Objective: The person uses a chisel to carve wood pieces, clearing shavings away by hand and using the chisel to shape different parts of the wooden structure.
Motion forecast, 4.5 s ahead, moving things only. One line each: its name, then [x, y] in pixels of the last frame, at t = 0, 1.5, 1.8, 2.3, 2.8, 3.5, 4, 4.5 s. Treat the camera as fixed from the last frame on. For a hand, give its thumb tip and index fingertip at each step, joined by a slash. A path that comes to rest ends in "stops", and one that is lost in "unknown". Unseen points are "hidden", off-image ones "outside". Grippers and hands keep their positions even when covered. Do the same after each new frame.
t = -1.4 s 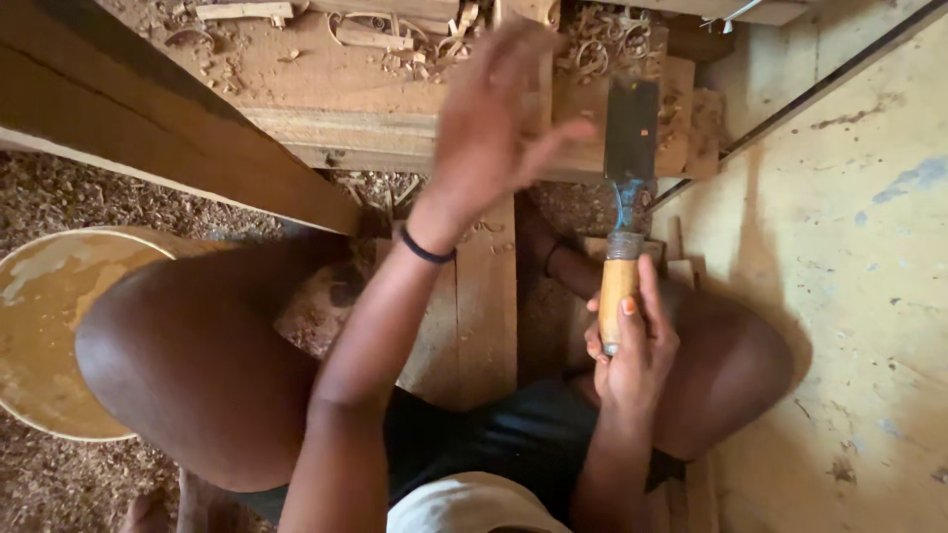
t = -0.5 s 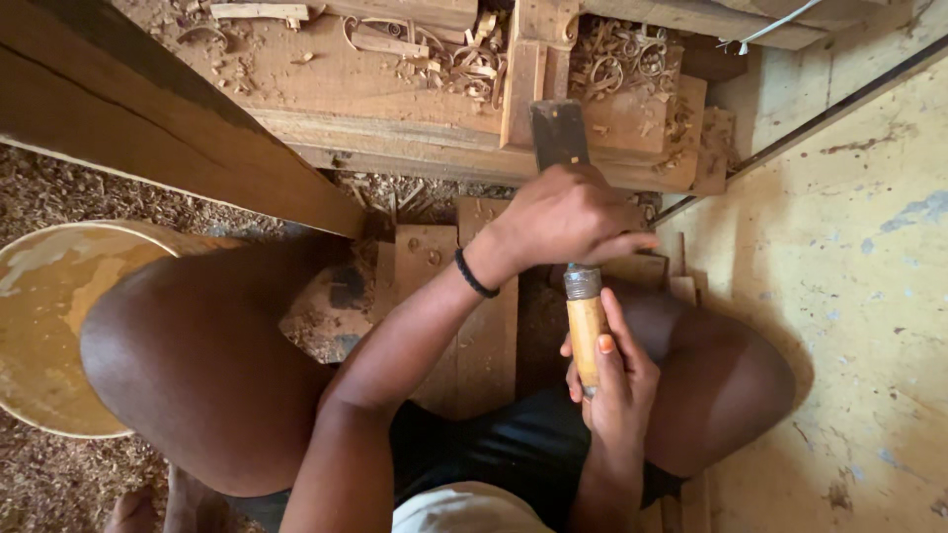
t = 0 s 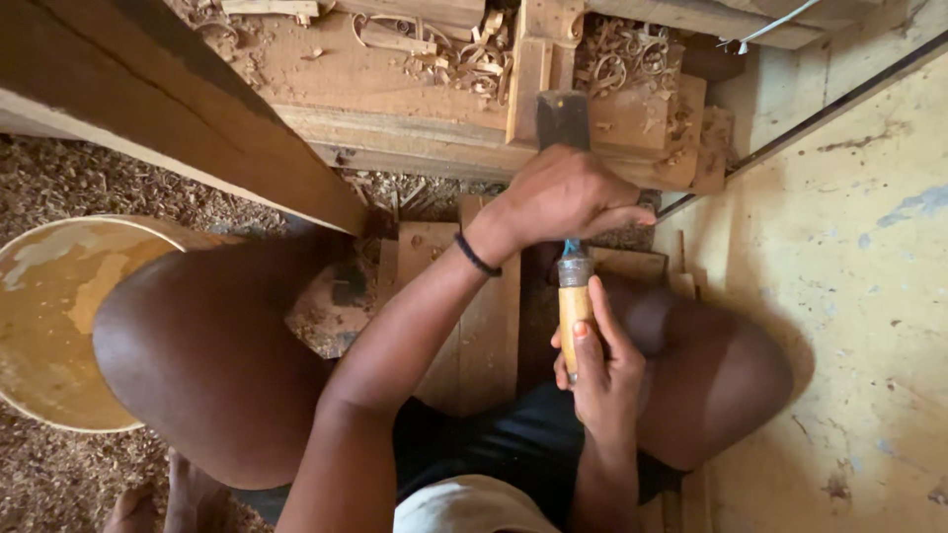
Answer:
wide chisel with wooden handle: [572, 240] [597, 233] [597, 234] [607, 244] [604, 249] [576, 245] [566, 241] [562, 188]
left hand: [649, 224]/[606, 215] [547, 109]/[538, 67] [541, 103]/[528, 71] [548, 96]/[523, 66] [600, 139]/[556, 51] [660, 248]/[625, 226] [647, 224]/[610, 220] [650, 162]/[628, 162]
right hand: [581, 327]/[593, 283] [581, 311]/[617, 267] [589, 311]/[607, 265] [610, 322]/[627, 279] [612, 334]/[627, 288] [595, 328]/[599, 282] [577, 321]/[586, 276] [566, 256]/[582, 214]

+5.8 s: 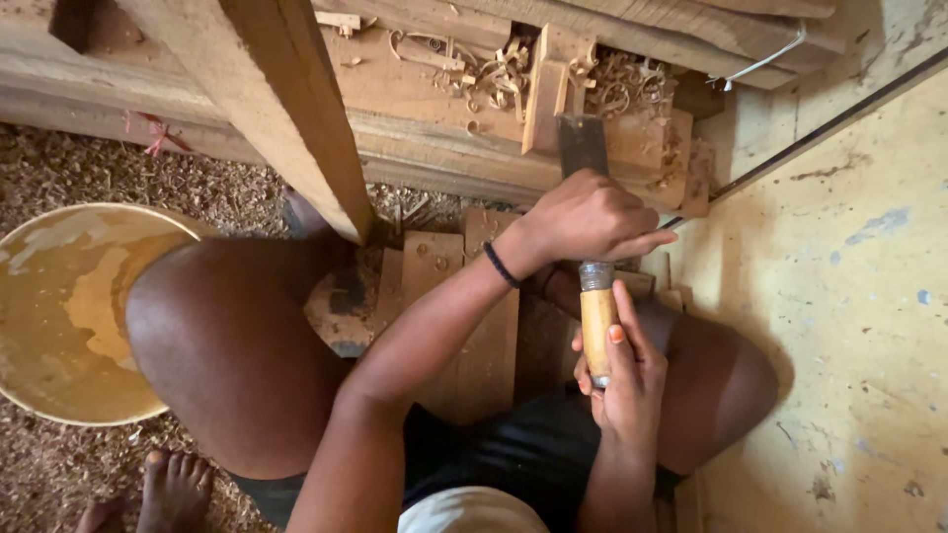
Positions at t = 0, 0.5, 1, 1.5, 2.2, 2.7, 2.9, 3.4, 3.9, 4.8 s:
wide chisel with wooden handle: [592, 252] [584, 249] [569, 232] [563, 208] [646, 234] [567, 237] [573, 232] [588, 235] [587, 232] [579, 235]
small thin wood strip: [561, 89] [561, 89] [561, 89] [562, 88] [563, 88] [528, 94] [528, 94] [521, 95] [530, 85] hidden
left hand: [666, 241]/[623, 233] [661, 226]/[626, 225] [635, 209]/[604, 203] [636, 181]/[615, 178] [566, 143]/[555, 105] [645, 232]/[636, 204] [618, 190]/[626, 174] [511, 108]/[496, 94] [528, 93]/[507, 95] [549, 82]/[525, 89]
right hand: [617, 327]/[615, 286] [600, 326]/[604, 282] [565, 303]/[576, 258] [566, 276]/[570, 235] [634, 298]/[638, 258] [585, 307]/[570, 274] [584, 306]/[578, 271] [586, 309]/[606, 268] [582, 308]/[602, 268] [569, 312]/[595, 270]

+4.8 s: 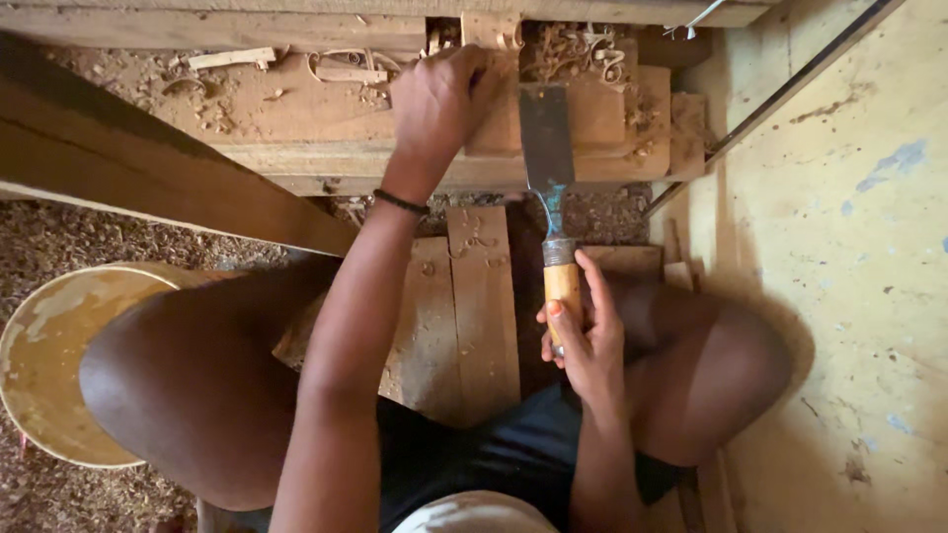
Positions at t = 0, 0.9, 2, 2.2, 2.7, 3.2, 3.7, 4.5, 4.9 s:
wide chisel with wooden handle: [554, 222] [571, 227] [562, 246] [560, 244] [550, 246] [536, 237] [523, 192] [583, 205] [585, 204]
left hand: [498, 63]/[475, 75] [514, 122]/[479, 64] [631, 233]/[611, 205] [628, 228]/[606, 205] [616, 219]/[566, 225] [603, 208]/[563, 212] [597, 161]/[586, 155] [500, 121]/[485, 88] [503, 126]/[480, 91]
right hand: [552, 305]/[579, 256] [581, 307]/[600, 257] [597, 327]/[602, 277] [592, 325]/[596, 277] [573, 331]/[583, 277] [543, 318]/[561, 266] [512, 273]/[524, 221] [572, 274]/[585, 240] [570, 276]/[579, 252]

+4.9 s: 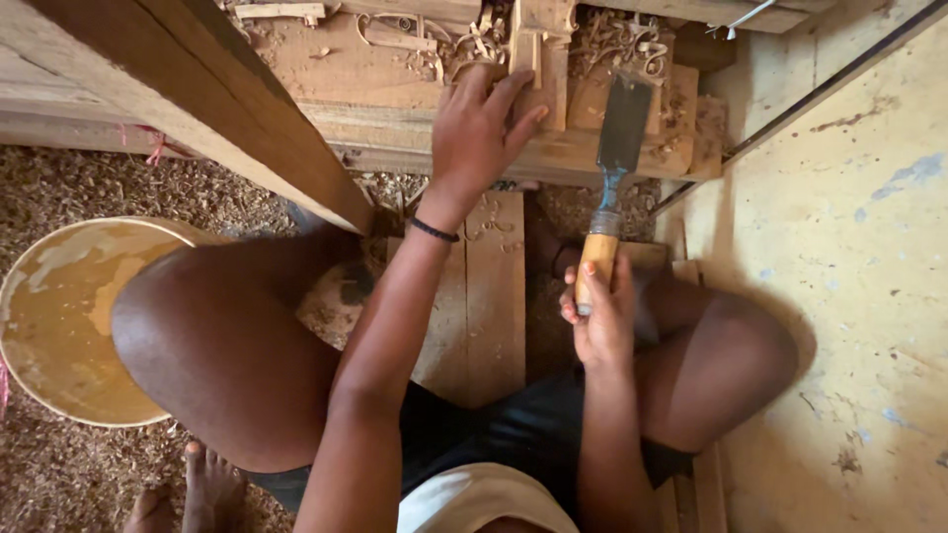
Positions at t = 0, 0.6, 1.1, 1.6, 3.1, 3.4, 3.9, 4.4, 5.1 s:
wide chisel with wooden handle: [609, 195] [631, 239] [579, 231] [565, 227] [622, 182] [664, 196] [599, 187] [588, 185] [597, 178]
small thin wood strip: [536, 61] [534, 60] [534, 60] [534, 60] [534, 60] [534, 60] outside hidden hidden
left hand: [541, 111]/[522, 74] [665, 215]/[671, 135] [650, 216]/[629, 190] [633, 190]/[597, 187] [537, 105]/[511, 66] [542, 98]/[499, 53] [464, 25]/[451, 24] outside [357, 42]/[320, 1]
right hand: [590, 264]/[597, 242] [640, 320]/[653, 272] [595, 314]/[601, 262] [577, 306]/[586, 255] [620, 256]/[640, 207] [654, 258]/[683, 220] [589, 251]/[610, 212] [564, 251]/[601, 209] [584, 245]/[593, 221]

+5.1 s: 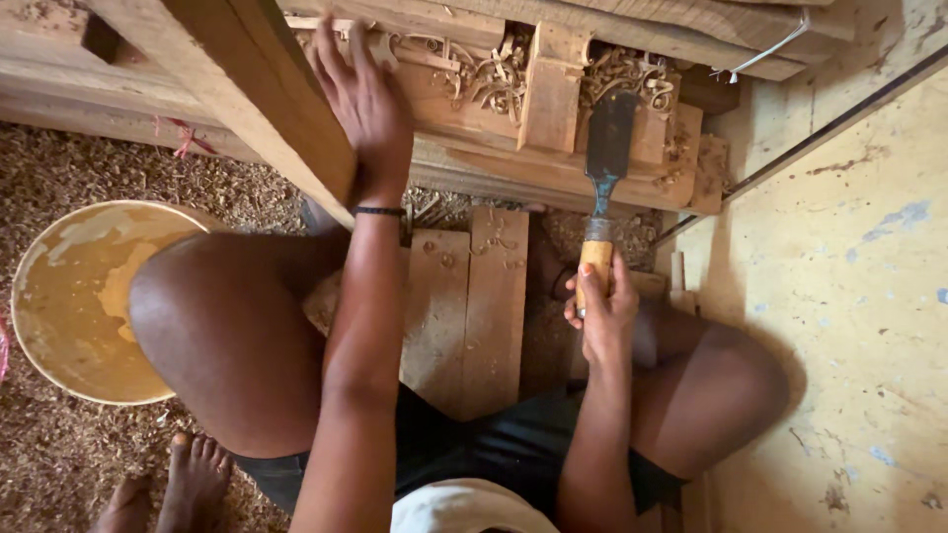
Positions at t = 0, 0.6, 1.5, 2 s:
left hand: [385, 61]/[354, 21] [397, 71]/[395, 51] [470, 71]/[468, 54] [474, 75]/[451, 63]

